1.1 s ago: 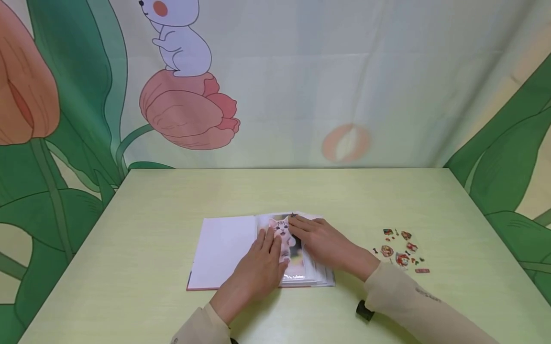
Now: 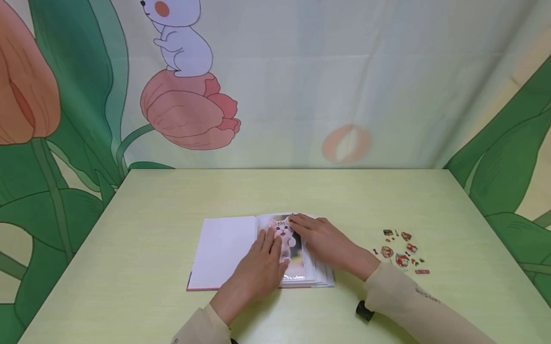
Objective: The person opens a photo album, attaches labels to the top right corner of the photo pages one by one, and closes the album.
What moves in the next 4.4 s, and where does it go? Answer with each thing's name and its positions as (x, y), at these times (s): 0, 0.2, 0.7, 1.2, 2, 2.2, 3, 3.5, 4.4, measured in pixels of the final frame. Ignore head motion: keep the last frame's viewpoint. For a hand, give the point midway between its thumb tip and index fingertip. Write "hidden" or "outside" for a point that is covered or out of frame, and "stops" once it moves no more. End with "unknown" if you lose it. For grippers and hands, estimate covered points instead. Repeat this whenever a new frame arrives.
right hand: (289, 225) (287, 228) (294, 220) stops

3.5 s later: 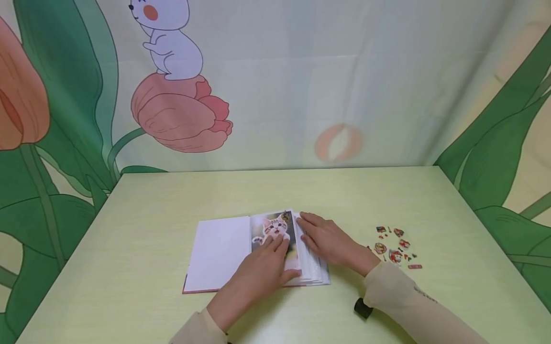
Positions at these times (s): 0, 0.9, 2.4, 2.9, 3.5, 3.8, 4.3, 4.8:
left hand: (286, 245) (252, 227) (217, 252) (220, 251) (243, 239) (258, 233) (289, 235) (322, 237)

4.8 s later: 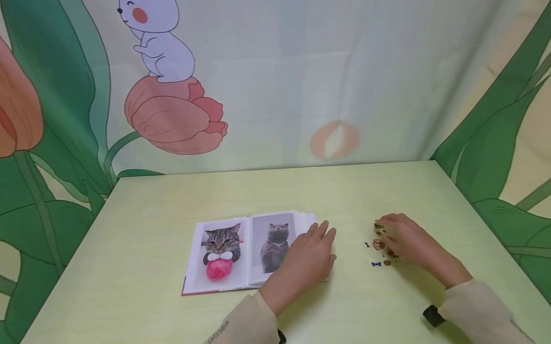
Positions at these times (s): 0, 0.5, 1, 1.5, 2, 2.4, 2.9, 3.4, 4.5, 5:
left hand: (320, 235) (343, 239) (352, 240) stops
right hand: (360, 225) (357, 233) (357, 236) (356, 236) (355, 236) (355, 234) (359, 235) (361, 233) stops

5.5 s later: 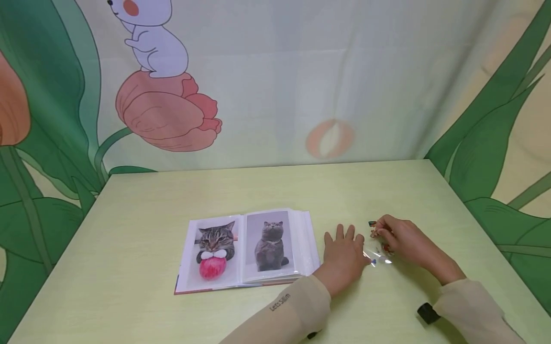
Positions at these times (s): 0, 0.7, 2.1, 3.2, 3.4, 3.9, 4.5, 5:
small red and tan cartoon sticker: (375, 233) (374, 231) (339, 224) (291, 221) (280, 219) (254, 219) (238, 219) (236, 222)
left hand: (349, 241) (344, 236) (277, 227) (223, 232) (220, 233) (216, 234) (218, 240) (217, 241)
right hand: (359, 226) (359, 224) (325, 216) (280, 210) (271, 210) (248, 210) (234, 211) (230, 212)

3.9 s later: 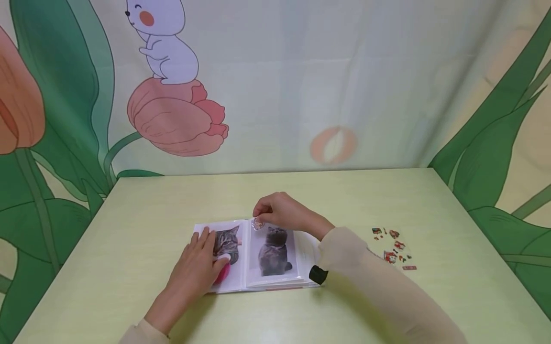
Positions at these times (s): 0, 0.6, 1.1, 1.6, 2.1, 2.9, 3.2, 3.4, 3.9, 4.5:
small red and tan cartoon sticker: (258, 224) (243, 224) (240, 227) (238, 227) stops
right hand: (253, 215) (239, 215) (235, 216) (233, 217) (231, 219) (230, 222) (230, 220) (232, 218) (230, 236) (232, 234)

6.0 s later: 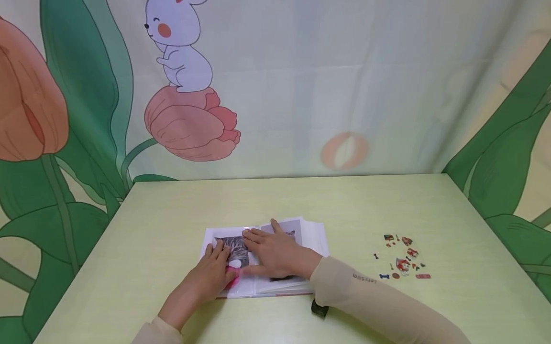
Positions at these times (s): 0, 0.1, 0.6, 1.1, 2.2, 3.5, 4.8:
right hand: (239, 245) (240, 244) (243, 239) (240, 242) (246, 234) (308, 220) (370, 223)

